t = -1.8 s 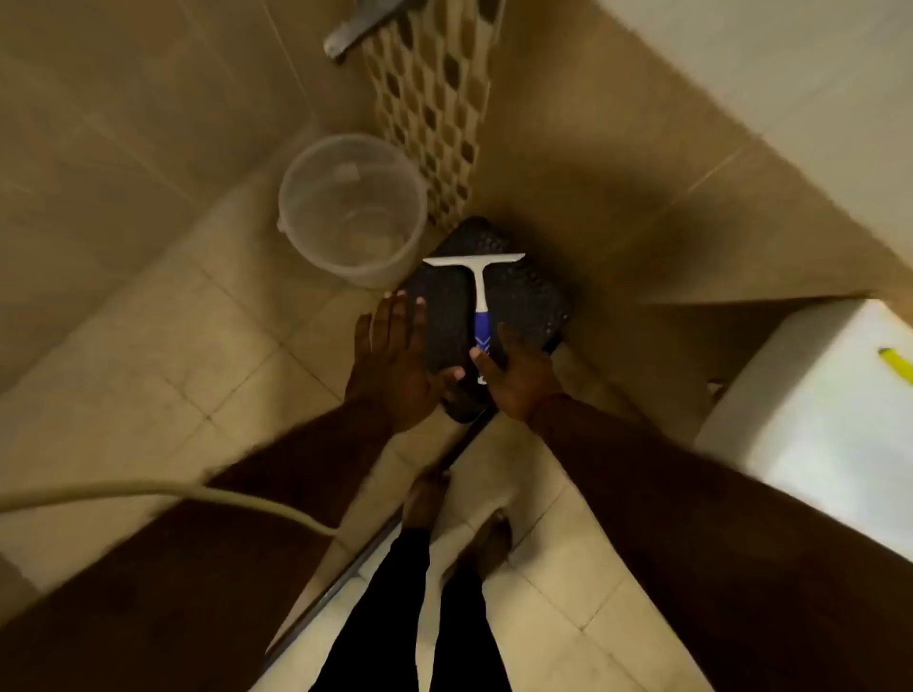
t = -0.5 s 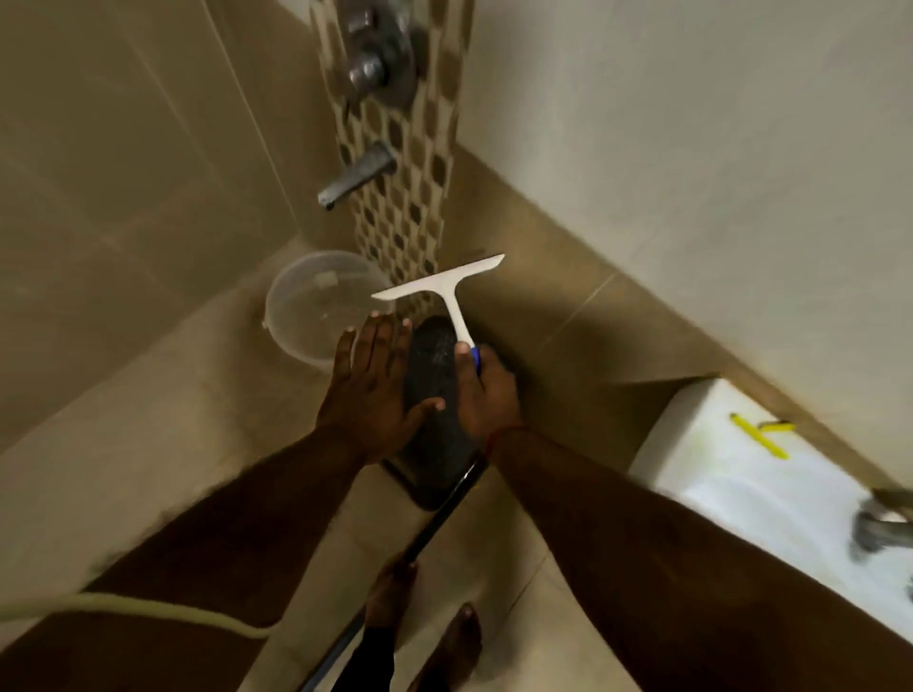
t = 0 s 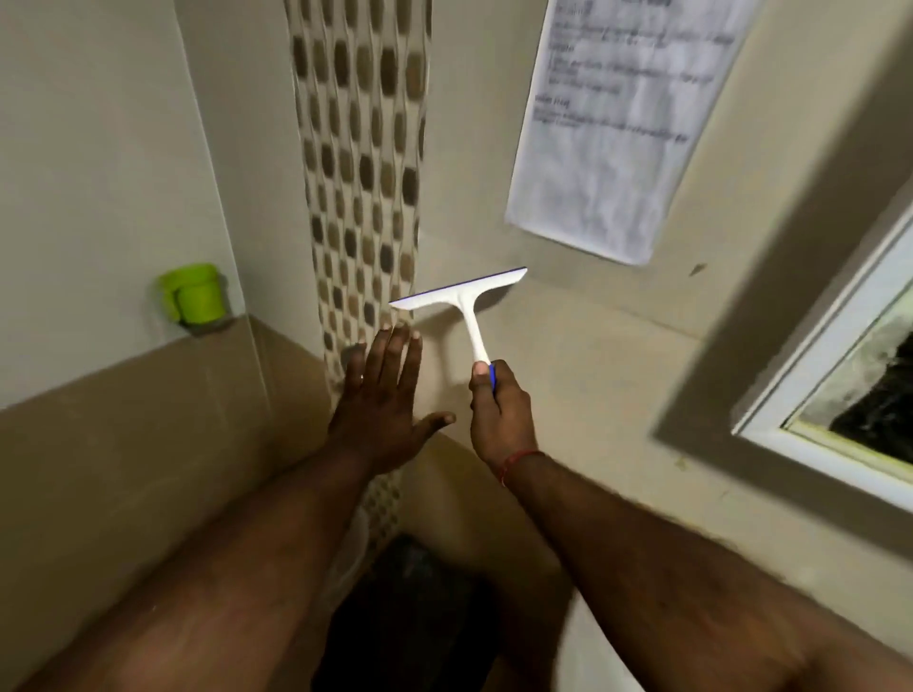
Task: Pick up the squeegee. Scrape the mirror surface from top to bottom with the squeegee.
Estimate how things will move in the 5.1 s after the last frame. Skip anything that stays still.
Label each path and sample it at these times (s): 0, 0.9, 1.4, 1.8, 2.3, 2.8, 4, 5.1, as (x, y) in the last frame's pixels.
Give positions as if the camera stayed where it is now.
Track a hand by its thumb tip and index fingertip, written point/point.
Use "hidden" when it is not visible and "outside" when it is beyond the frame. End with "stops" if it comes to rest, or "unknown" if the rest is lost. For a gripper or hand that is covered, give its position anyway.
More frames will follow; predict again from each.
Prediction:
white squeegee with blue handle: (474, 328) outside hidden outside outside outside outside outside
left hand: (451, 408)/(411, 335) outside outside outside outside (893, 322)/outside (730, 480)/(835, 329) (783, 452)/outside
right hand: (482, 360)/(478, 390) outside unknown

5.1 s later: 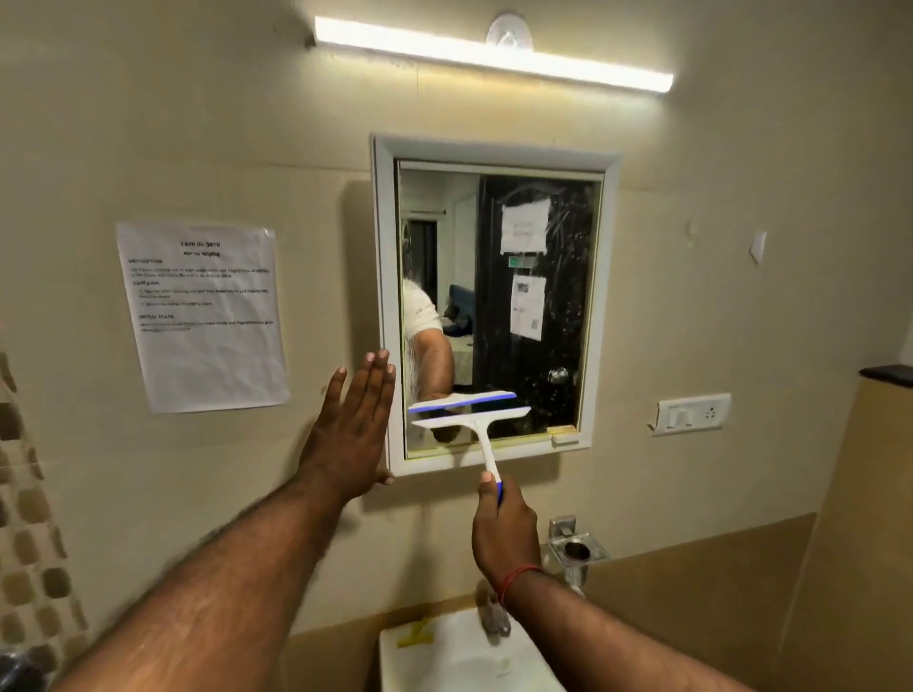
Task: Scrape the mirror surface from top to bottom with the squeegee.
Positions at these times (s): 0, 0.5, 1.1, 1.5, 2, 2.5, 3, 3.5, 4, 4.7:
white squeegee with blue handle: (488, 452) (515, 238) (529, 207) (521, 210) (522, 270) (521, 360) (514, 439) (514, 466) (532, 417) (565, 202)
left hand: (401, 476)/(383, 363) (402, 300)/(378, 152) (396, 299)/(384, 157) (401, 304)/(383, 157) (425, 364)/(394, 248) (416, 423)/(390, 314) (386, 496)/(391, 388) (400, 549)/(392, 432) (410, 438)/(390, 314) (414, 299)/(380, 147)
right hand: (490, 475)/(481, 494) (517, 248)/(516, 227) (530, 205)/(529, 171) (525, 209)/(529, 174) (526, 277)/(531, 239) (519, 377)/(530, 334) (515, 461)/(518, 417) (515, 484)/(516, 443) (535, 419)/(530, 388) (567, 197)/(567, 166)

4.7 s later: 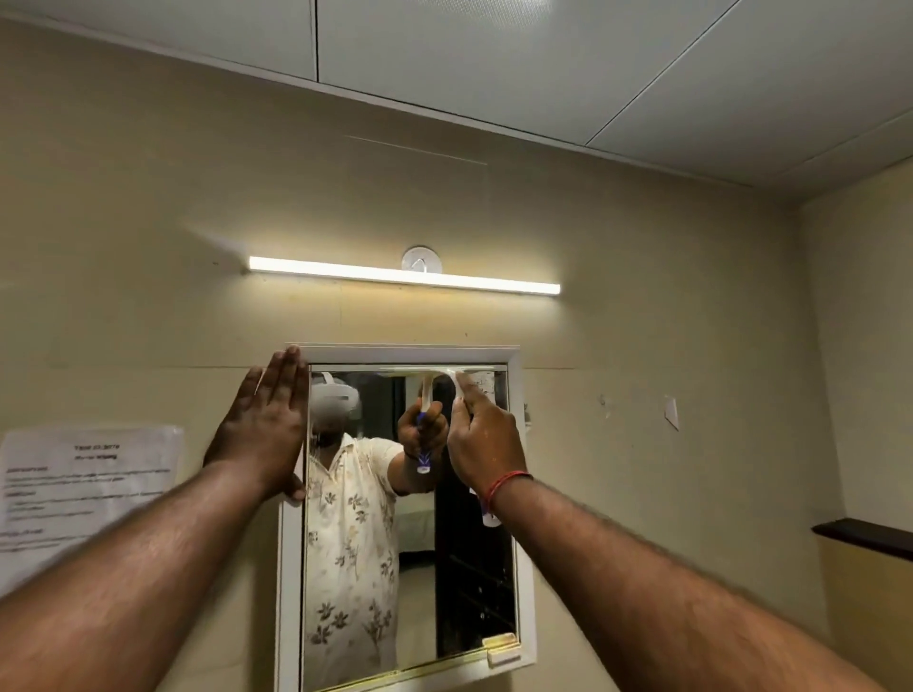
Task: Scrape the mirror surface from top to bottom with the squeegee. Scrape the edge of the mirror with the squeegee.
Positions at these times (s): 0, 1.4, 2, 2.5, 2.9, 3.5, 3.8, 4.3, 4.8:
white squeegee with blue handle: (461, 398) (470, 482) (477, 623) outside outside (420, 570) (354, 472) (338, 442) (342, 440)
left hand: (314, 498)/(284, 357) (304, 597)/(287, 449) outside/(281, 582) outside/(277, 677) outside (289, 630)/(268, 484) (308, 483)/(290, 356) (300, 479)/(291, 364) (297, 485)/(289, 375)
right hand: (461, 395)/(462, 366) (471, 474)/(469, 449) (476, 621)/(475, 583) outside/(476, 660) (476, 691)/(473, 654) (420, 588)/(412, 533) (378, 490)/(331, 460) (350, 454)/(303, 429) (331, 445)/(301, 426)

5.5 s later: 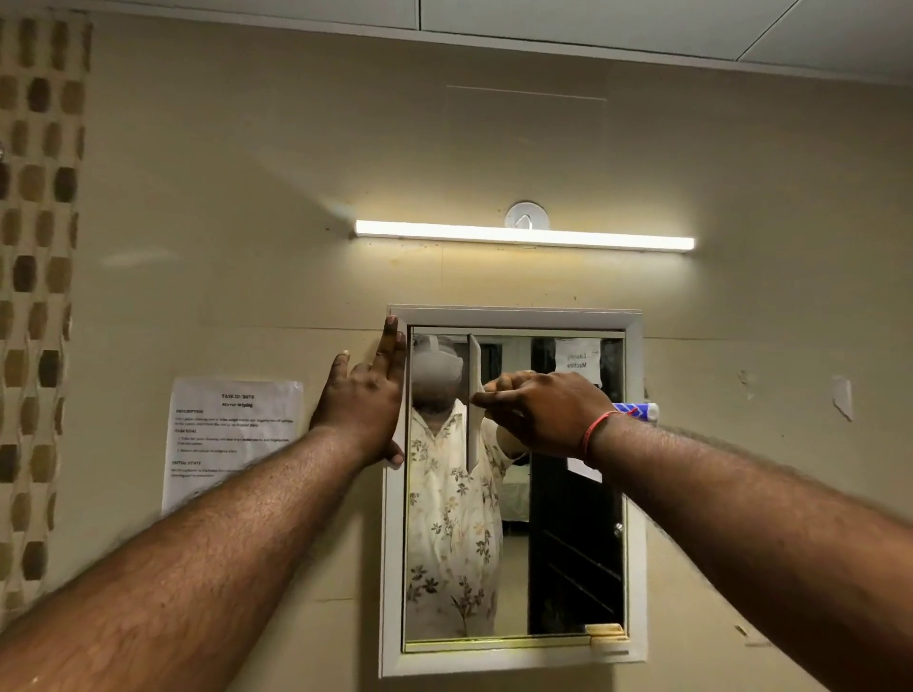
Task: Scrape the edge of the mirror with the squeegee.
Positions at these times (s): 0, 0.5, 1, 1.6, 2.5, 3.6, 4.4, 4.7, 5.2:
white squeegee with blue handle: (505, 404) (595, 406) (645, 411) (653, 414) (432, 514) (527, 510) (610, 518) (638, 523) (645, 526)
left hand: (411, 460)/(393, 323) (408, 471)/(396, 332) (403, 475)/(398, 338) (403, 508)/(393, 372) (393, 566)/(386, 431) (388, 589)/(390, 445) (377, 616)/(390, 470) (380, 623)/(390, 474) (383, 635)/(389, 486)
right hand: (491, 405)/(468, 388) (585, 411)/(559, 393) (630, 412)/(610, 396) (634, 419)/(612, 403) (424, 525)/(402, 499) (514, 523)/(489, 494) (602, 533)/(579, 502) (633, 530)/(606, 502) (641, 537)/(617, 507)

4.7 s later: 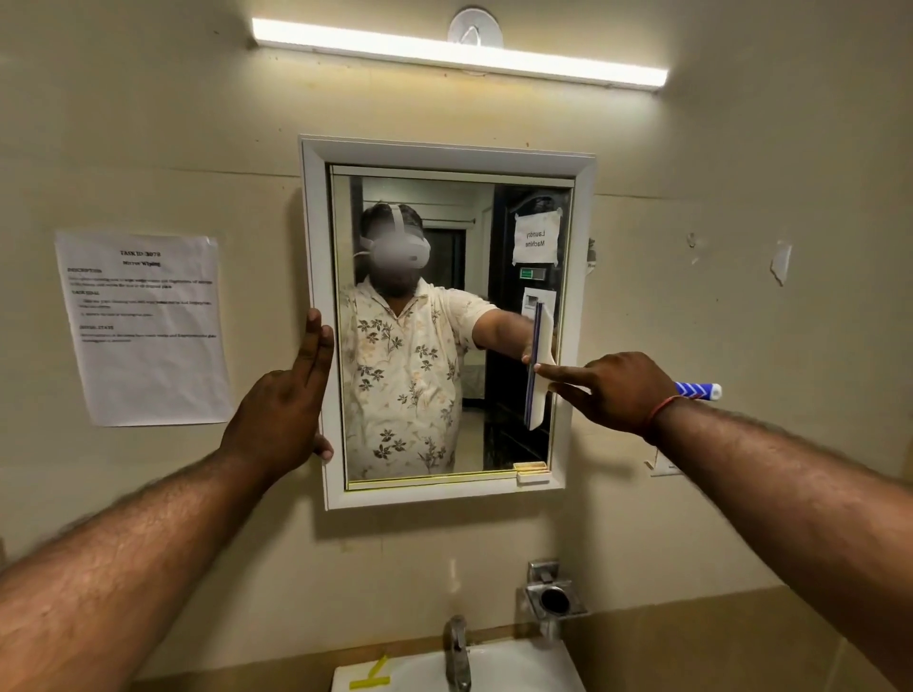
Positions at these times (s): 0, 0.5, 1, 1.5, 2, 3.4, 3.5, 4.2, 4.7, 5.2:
white squeegee with blue handle: (566, 374) (573, 377) (579, 380) (523, 413) (390, 457) (371, 426) (379, 425) (508, 421) (564, 420) (569, 423)
left hand: (319, 466)/(319, 332) (323, 476)/(319, 344) (324, 483)/(320, 349) (320, 488)/(320, 358) (315, 503)/(316, 382) (323, 519)/(316, 394) (324, 519)/(316, 393) (330, 525)/(323, 396) (328, 531)/(326, 399) (326, 538)/(325, 404)
right hand: (560, 379)/(540, 357) (568, 386)/(550, 362) (574, 389)/(557, 365) (515, 427)/(498, 396) (385, 475)/(362, 442) (372, 438)/(343, 413) (379, 442)/(349, 417) (512, 437)/(479, 411) (575, 432)/(540, 406) (576, 429)/(545, 404)

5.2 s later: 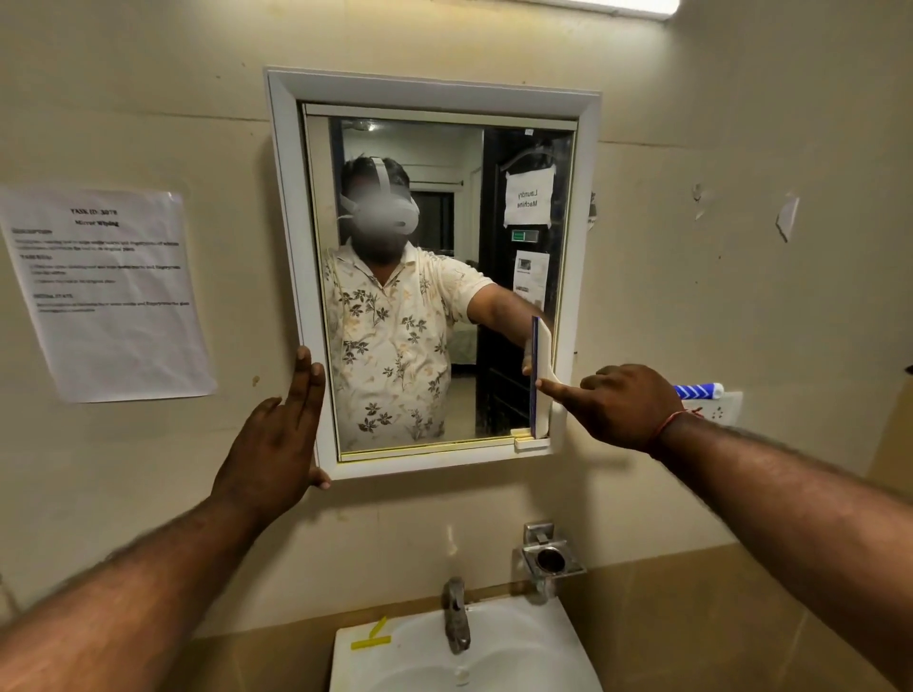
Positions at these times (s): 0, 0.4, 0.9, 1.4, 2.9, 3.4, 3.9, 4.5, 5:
white squeegee with blue handle: (569, 388) (588, 375) (558, 236) (510, 169) (503, 269) (502, 365) (499, 424) (500, 459) (472, 333)
left hand: (320, 511)/(311, 374) (310, 534)/(308, 385) (313, 322)/(274, 141) (313, 282)/(262, 99) (311, 374)/(282, 215) (316, 422)/(296, 283) (319, 437)/(299, 305) (319, 442)/(302, 310) (282, 387)/(274, 260)
right hand: (576, 394)/(544, 370) (583, 388)/(561, 352) (555, 216)/(549, 190) (503, 135)/(509, 117) (499, 256)/(504, 235) (493, 358)/(501, 335) (490, 416)/(498, 404) (483, 446)/(495, 431) (454, 313)/(455, 305)

